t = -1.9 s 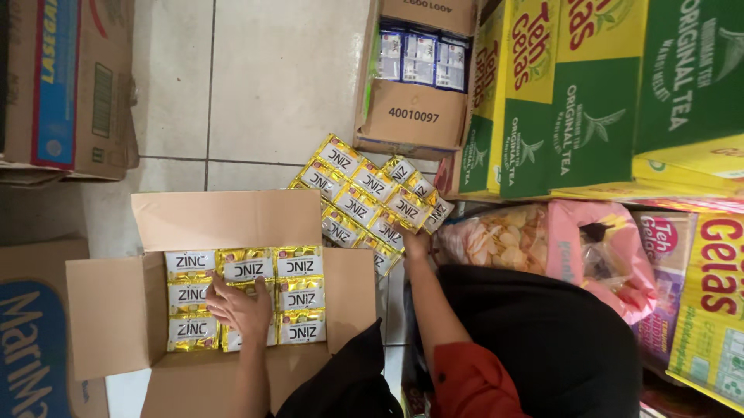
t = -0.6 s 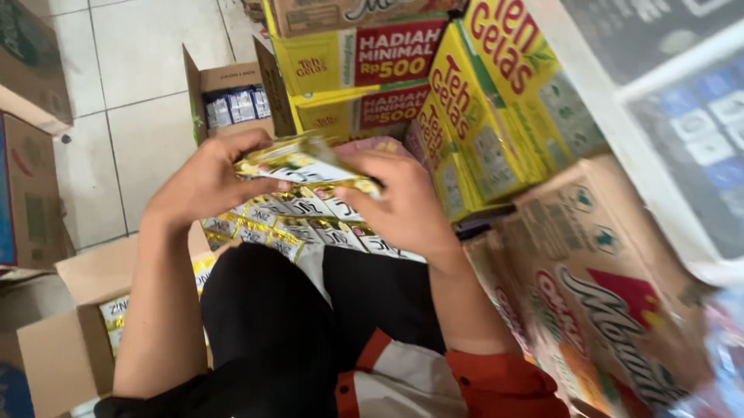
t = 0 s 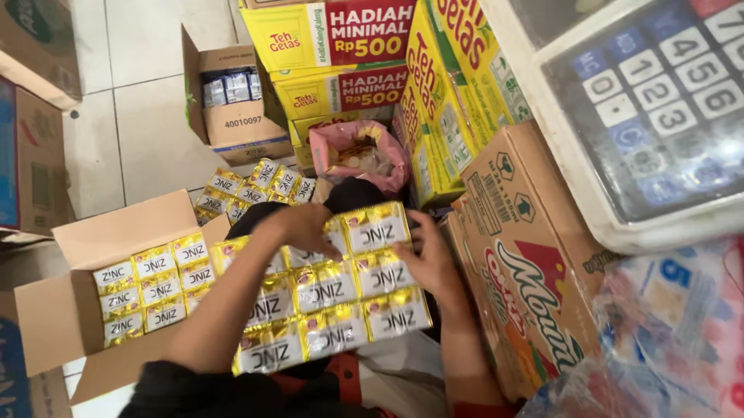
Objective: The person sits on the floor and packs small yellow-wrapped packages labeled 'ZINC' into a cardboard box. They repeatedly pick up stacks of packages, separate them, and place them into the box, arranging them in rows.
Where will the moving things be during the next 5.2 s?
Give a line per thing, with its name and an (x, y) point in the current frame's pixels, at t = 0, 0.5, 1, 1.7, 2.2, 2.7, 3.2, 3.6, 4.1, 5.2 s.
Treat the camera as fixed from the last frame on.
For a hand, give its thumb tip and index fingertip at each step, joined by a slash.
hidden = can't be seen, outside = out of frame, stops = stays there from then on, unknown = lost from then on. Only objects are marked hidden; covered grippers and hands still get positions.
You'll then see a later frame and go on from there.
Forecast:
sheet of yellow ZINC sachets: (316, 289) (325, 330) (266, 329) (270, 297) (277, 284) (278, 269) (272, 256) stops
strip of yellow ZINC sachets: hidden hidden (370, 316) (385, 286) (381, 266) (448, 237) (352, 227) (236, 265) (93, 308) (112, 299)
left hand: (341, 261)/(335, 232) (363, 298)/(358, 270) (319, 286)/(316, 278) (331, 256)/(326, 253) (326, 254)/(333, 240) (331, 242)/(335, 230) (292, 206)/(325, 197) (223, 258)/(214, 239) (82, 309)/(53, 300) (196, 269)/(183, 264)
right hand: (390, 242)/(402, 207) (372, 287)/(369, 254) (357, 287)/(357, 275) (389, 288)/(395, 266) (383, 279)/(390, 252) (434, 256)/(472, 215) (347, 234)/(368, 193) (262, 279)/(269, 234) (253, 293)/(245, 266) (307, 270)/(303, 245)

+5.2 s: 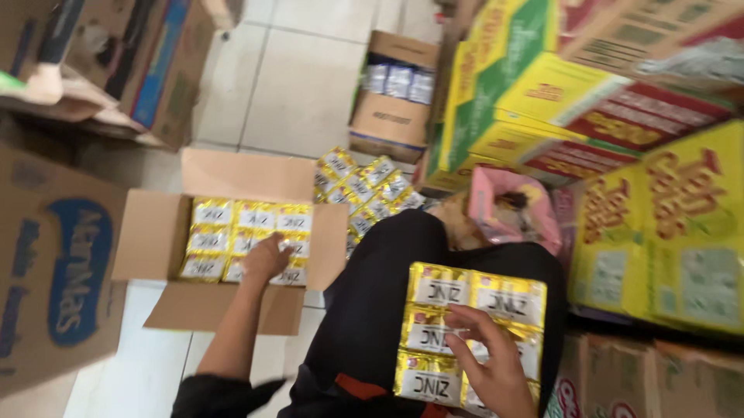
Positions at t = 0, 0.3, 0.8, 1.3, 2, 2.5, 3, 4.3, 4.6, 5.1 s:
sheet of yellow ZINC sachets: (472, 337) (465, 352) (458, 364) (470, 407) outside (409, 366) (406, 360) (401, 335) (409, 345) (428, 327)
left hand: (293, 248)/(280, 236) (407, 253)/(405, 234) (457, 326)/(457, 288) (470, 371)/(464, 351) (480, 405)/(469, 389) (426, 342)/(414, 332) (410, 314)/(401, 310) (371, 340)/(350, 305) (381, 361)/(374, 313) (396, 347)/(386, 304)
right hand: (450, 338)/(453, 308) (509, 348)/(523, 328) (513, 359)/(558, 329) (488, 382)/(504, 360) (488, 411)/(511, 405) (434, 341)/(460, 341) (427, 320)/(436, 307) (451, 344)/(446, 318) (440, 380)/(438, 341) (444, 359)/(453, 325)

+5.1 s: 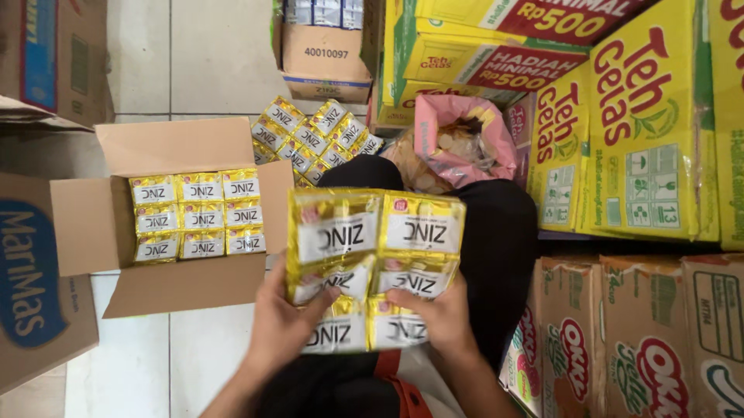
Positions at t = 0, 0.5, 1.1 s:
sheet of yellow ZINC sachets: (372, 267) (361, 264) (350, 253)
left hand: (338, 292)/(322, 251) (337, 283)/(325, 245) (314, 273)/(300, 228)
right hand: (391, 296)/(400, 261) (391, 285)/(379, 250) (374, 268)/(374, 240)

